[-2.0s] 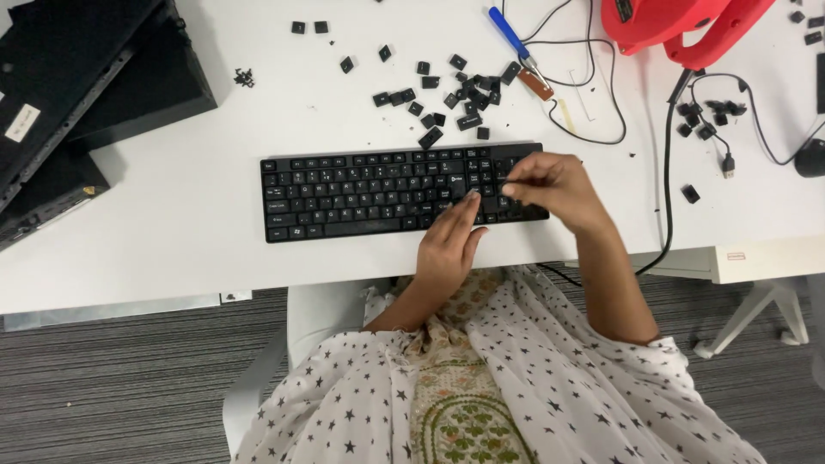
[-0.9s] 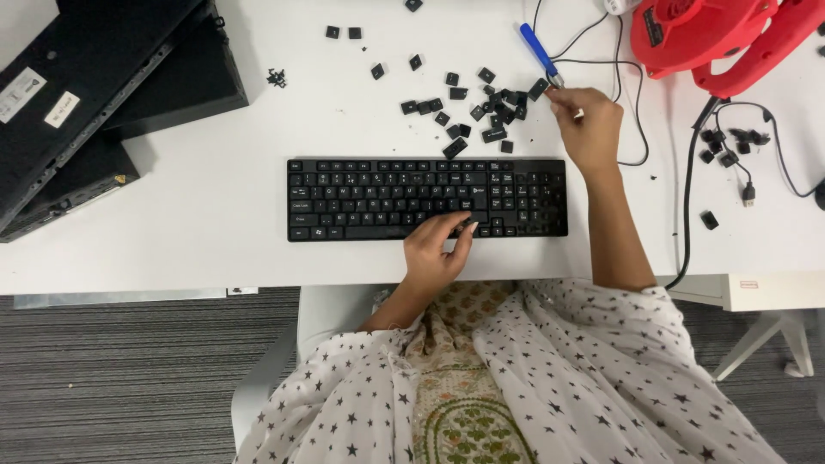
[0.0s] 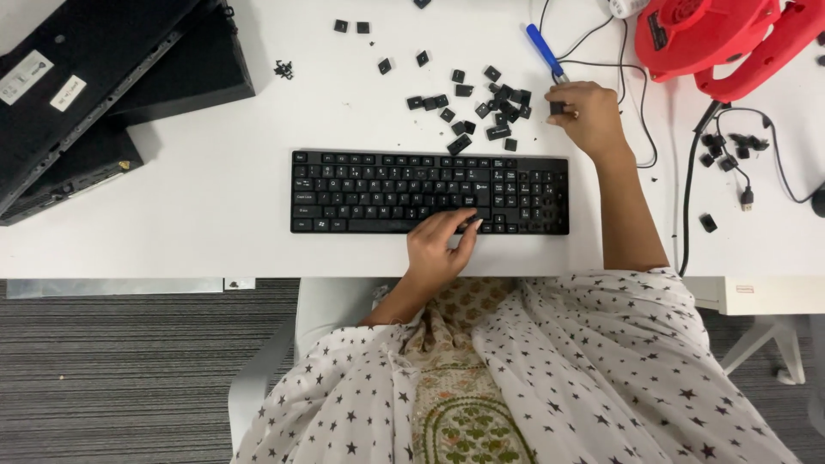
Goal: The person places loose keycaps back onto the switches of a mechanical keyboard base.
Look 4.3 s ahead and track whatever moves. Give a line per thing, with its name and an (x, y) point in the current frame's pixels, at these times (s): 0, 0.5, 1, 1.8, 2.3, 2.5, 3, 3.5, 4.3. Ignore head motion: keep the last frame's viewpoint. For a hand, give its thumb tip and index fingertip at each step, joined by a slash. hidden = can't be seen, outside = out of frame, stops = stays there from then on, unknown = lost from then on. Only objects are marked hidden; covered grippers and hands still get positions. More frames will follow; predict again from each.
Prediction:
long black keycap: (557, 108) (568, 188) (560, 201) (561, 190) (559, 188) (558, 188) (554, 191) (554, 191) hidden
right hand: (548, 122)/(547, 94) (563, 202)/(570, 175) (556, 212)/(561, 188) (559, 197)/(566, 182) (558, 195)/(563, 184) (554, 195)/(563, 185) (591, 178)/(582, 179) (563, 173)/(562, 173) (486, 127)/(486, 109)

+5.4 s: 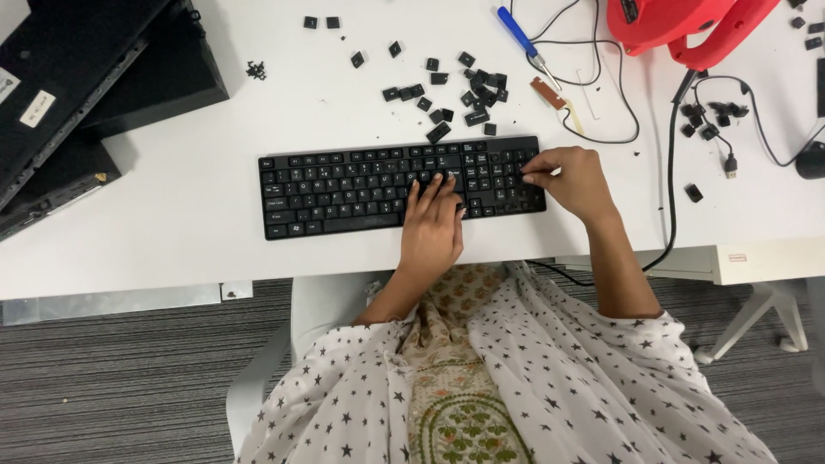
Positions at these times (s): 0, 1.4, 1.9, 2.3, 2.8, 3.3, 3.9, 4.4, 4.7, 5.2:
small black keycap: (525, 174) (454, 177) (389, 168) (384, 161) (381, 160) (382, 160) stops
left hand: (455, 210)/(456, 205) (471, 254)/(473, 248) (435, 242)/(433, 235) (425, 228)/(422, 215) (424, 225)/(420, 213) (421, 227)/(420, 212) (420, 227)/(420, 213) (430, 230)/(429, 220) (449, 269)/(450, 265) (430, 222)/(433, 208)
right hand: (526, 180)/(525, 167) (460, 185)/(456, 165) (397, 169)/(393, 159) (395, 162)/(392, 154) (393, 159)/(389, 154) (393, 159)/(389, 153) (389, 162)/(394, 151) (396, 147)/(397, 141) (525, 135)/(529, 130) (462, 183)/(462, 175)

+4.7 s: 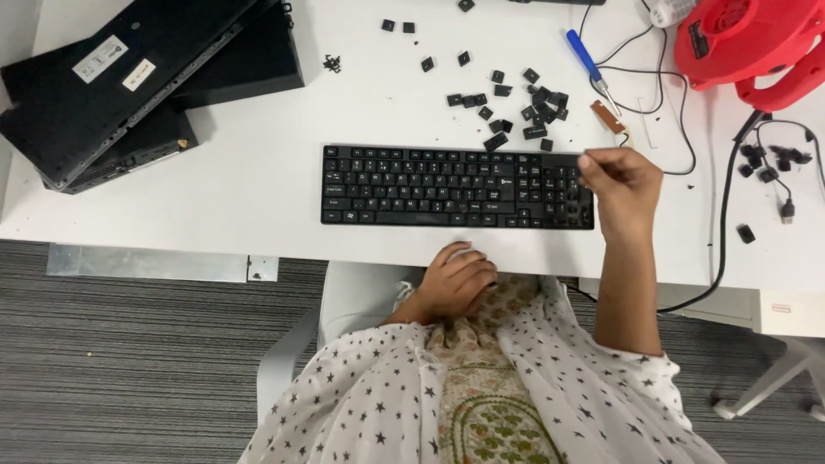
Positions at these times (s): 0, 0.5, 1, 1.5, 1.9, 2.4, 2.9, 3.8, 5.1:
small black keycap: hidden (475, 224) (475, 220) (470, 243) (462, 214) (461, 209) (455, 206) (454, 208) hidden
left hand: (488, 280)/(490, 276) (476, 231)/(479, 219) (471, 228)/(478, 211) (463, 251)/(471, 233) (446, 235)/(451, 221) (422, 211)/(417, 178) (416, 215)/(418, 179) stops
right hand: (584, 159)/(588, 155) (514, 198)/(514, 189) (485, 221)/(480, 209) (474, 245)/(474, 230) (472, 215)/(467, 206) (461, 210)/(464, 199) (464, 207)/(456, 202) (474, 210)/(457, 207) (514, 120)/(509, 114)

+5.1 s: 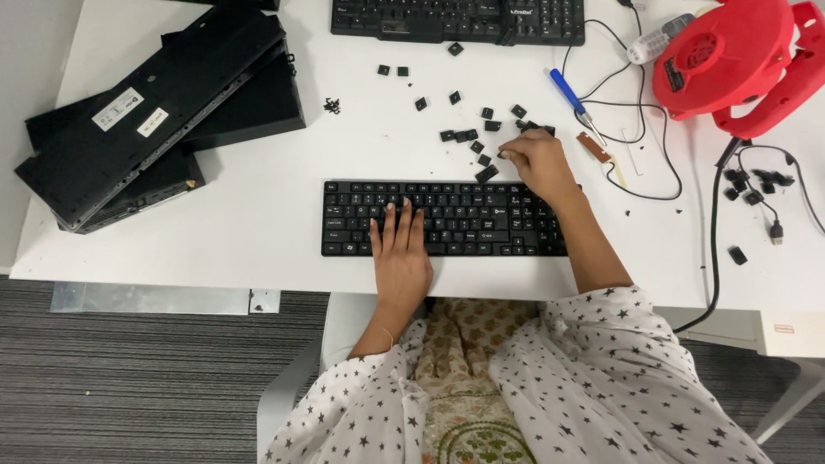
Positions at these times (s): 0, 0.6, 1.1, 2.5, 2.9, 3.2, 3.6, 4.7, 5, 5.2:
right hand: (506, 155)/(502, 149) (516, 160)/(506, 145) (519, 147)/(525, 143) (537, 146)/(538, 137) (538, 142)/(546, 135) (563, 117)/(563, 108) (532, 134)/(533, 120) (565, 164)/(567, 148) (586, 146)/(587, 133) (573, 164)/(571, 148)

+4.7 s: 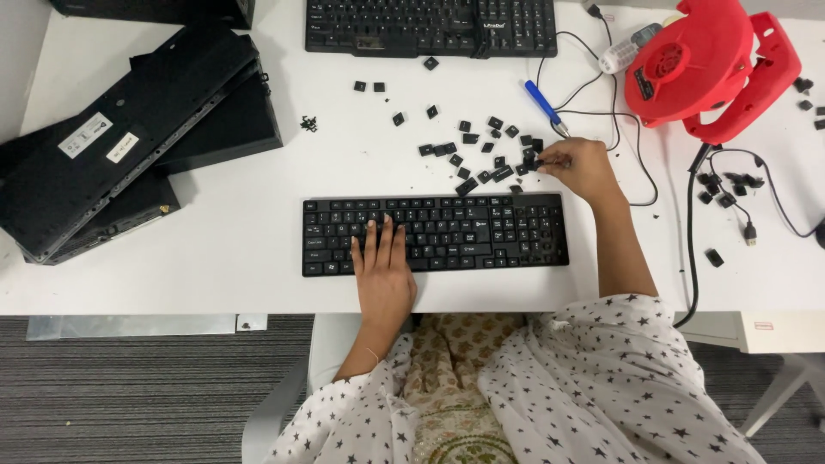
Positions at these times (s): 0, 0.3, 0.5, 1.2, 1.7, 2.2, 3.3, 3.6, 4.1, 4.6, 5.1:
small black keycap: (536, 164) (540, 165) (539, 165) (544, 181) (547, 175) (525, 150) (543, 170) stops
right hand: (541, 169)/(542, 154) (559, 151)/(560, 138) (548, 169)/(546, 154) (545, 183)/(543, 174) (547, 183)/(549, 165) (526, 153)/(524, 137) (570, 168)/(567, 148) (575, 186)/(575, 171) (490, 174)/(488, 165) (464, 192)/(462, 178) (468, 179)/(466, 167)

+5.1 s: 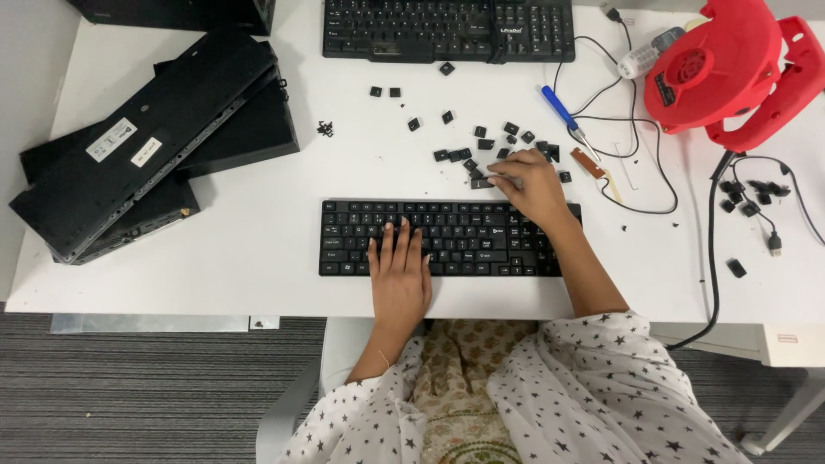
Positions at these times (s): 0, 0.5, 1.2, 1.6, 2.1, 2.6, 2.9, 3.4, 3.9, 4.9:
left hand: (425, 257)/(415, 233) (423, 258)/(413, 231) (406, 261)/(403, 233) (283, 289)/(298, 224) (294, 293)/(337, 225) (271, 300)/(295, 231) (441, 263)/(434, 237) (508, 274)/(505, 249) (510, 278)/(507, 253) (508, 286)/(507, 260)
right hand: (490, 183)/(488, 172) (522, 172)/(520, 167) (560, 172)/(558, 163) (603, 189)/(601, 181) (598, 198)/(595, 189) (601, 215)/(601, 208) (601, 248)/(582, 231) (595, 272)/(573, 252) (715, 256)/(706, 243) (765, 230)/(770, 223)

